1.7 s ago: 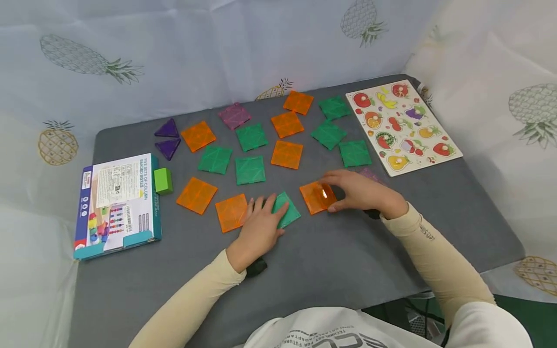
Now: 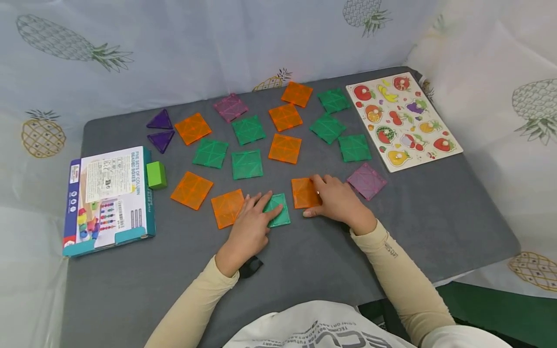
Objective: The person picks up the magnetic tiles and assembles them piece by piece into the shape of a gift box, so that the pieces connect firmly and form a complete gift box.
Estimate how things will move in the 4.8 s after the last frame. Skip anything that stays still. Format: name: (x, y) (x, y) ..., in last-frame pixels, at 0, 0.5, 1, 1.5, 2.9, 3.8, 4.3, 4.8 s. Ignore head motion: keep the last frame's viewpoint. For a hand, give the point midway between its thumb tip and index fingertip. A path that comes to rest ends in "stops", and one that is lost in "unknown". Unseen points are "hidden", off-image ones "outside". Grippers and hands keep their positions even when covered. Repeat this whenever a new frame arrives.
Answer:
orange square magnetic tile: (285, 148) (285, 148) (285, 148) (283, 149) (293, 171) stops
green square magnetic tile: (247, 164) (247, 164) (247, 164) (247, 164) (265, 174) (266, 179) stops
orange square magnetic tile: (228, 208) (228, 208) (228, 208) (233, 209) (224, 205) (235, 210) (237, 209) (240, 215)
orange square magnetic tile: (191, 190) (191, 190) (191, 190) (191, 190) (191, 190) (191, 190) (191, 190) (210, 191)
left hand: (273, 219) (273, 218) (270, 211) (232, 213) (277, 189) (235, 214) (229, 201) (211, 193)
right hand: (307, 198) (297, 202) (294, 202) (288, 156) (294, 184) unknown

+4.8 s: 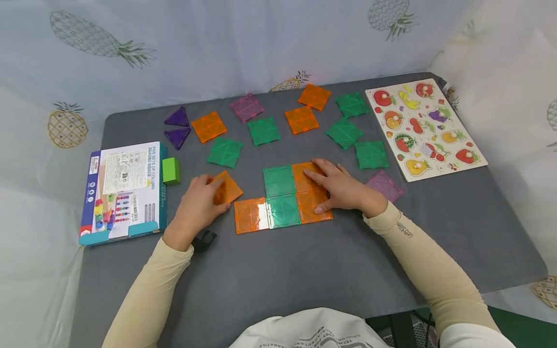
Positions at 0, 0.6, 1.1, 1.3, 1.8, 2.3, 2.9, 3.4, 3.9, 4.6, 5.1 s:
orange square magnetic tile: (224, 189) (252, 184) stops
green square magnetic tile: (225, 152) (225, 152) (225, 152) (229, 150) (233, 149) (237, 150) (269, 155) (278, 156) (278, 156) (272, 154) (272, 154)
green square magnetic tile: (344, 133) (344, 133) (344, 133) (343, 134) (324, 139) (304, 148) (304, 150) (305, 153) (305, 154) (300, 149) (300, 149)
green square magnetic tile: (372, 155) (372, 155) (372, 155) (372, 155) (372, 155) (372, 155) (372, 155) (372, 155) (372, 155) (372, 155) (343, 160)
left hand: (224, 192) (252, 189) (249, 181) (231, 151) (231, 147) (238, 148) (271, 155) (280, 160) (280, 159) (267, 183) (248, 211)
right hand: (309, 191) (310, 191) (322, 160) (340, 134) (322, 137) (300, 157) (300, 161) (302, 162) (301, 161) (361, 158) (337, 162)

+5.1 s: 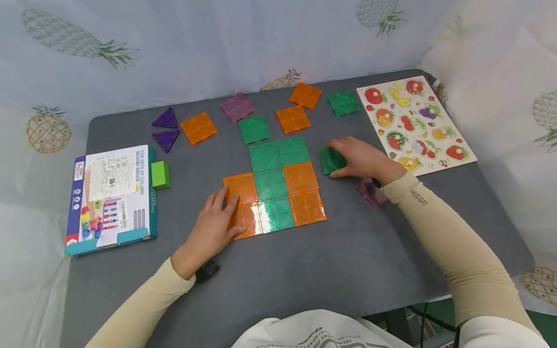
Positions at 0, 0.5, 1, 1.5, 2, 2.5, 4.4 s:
green square magnetic tile: (334, 160) (322, 169) (325, 171) (324, 164) stops
purple square magnetic tile: (372, 191) (370, 189) (369, 187) (368, 185) (364, 192) (333, 198) (327, 195)
left hand: (240, 213) (237, 211) (237, 210) (237, 211) (237, 210) (237, 210) (255, 139)
right hand: (329, 162) (315, 172) (317, 172) (365, 192) (360, 196) (328, 207) (328, 199)

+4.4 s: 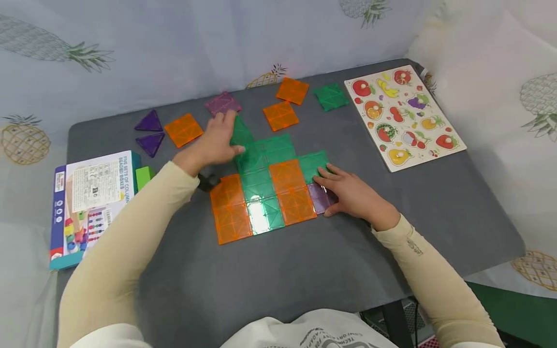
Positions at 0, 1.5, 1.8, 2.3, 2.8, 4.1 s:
green square magnetic tile: (240, 131) (268, 241) stops
orange square magnetic tile: (184, 130) (189, 128) (196, 133) (301, 235) (307, 233) (301, 232)
left hand: (242, 139) (189, 126) (200, 132) (306, 239) (311, 244) (252, 244)

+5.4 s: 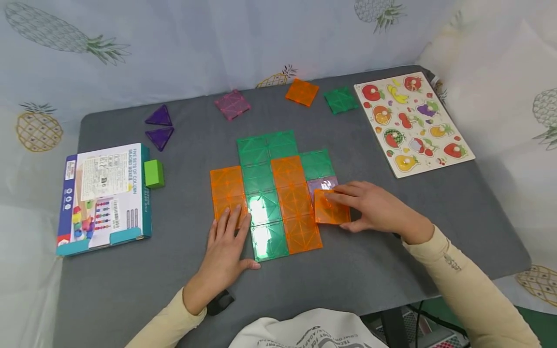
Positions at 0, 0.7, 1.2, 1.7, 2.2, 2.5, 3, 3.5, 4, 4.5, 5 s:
orange square magnetic tile: (231, 209) (231, 209) (231, 209) (232, 208) (239, 207) (244, 205) stops
orange square magnetic tile: (227, 183) (227, 183) (227, 183) (229, 175) (236, 173) (240, 170) stops
orange square magnetic tile: (332, 207) (352, 149) (356, 155) stops
right hand: (335, 215) (355, 154) (309, 161) (258, 141) (251, 152) (251, 173) (254, 180) (259, 186) (259, 183) (326, 157) (321, 177)

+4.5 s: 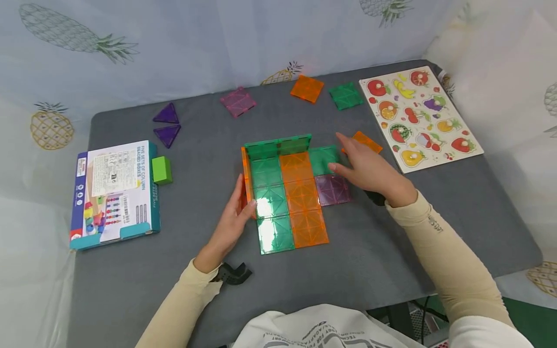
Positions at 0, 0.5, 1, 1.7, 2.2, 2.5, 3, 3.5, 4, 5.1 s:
green square magnetic tile: (325, 160) (328, 160) (325, 156) (320, 154) (315, 153) stops
purple square magnetic tile: (332, 189) (329, 186) (332, 187) (328, 185) (321, 186) stops
green square magnetic tile: (276, 234) (276, 234) (276, 234) (276, 234) (276, 234) (276, 234) (276, 234) (276, 234) (267, 234) (264, 220)
right hand: (332, 151) (327, 173) (346, 153) (343, 151) (329, 153) (324, 155) (321, 150) (318, 173) (271, 248) (260, 215)

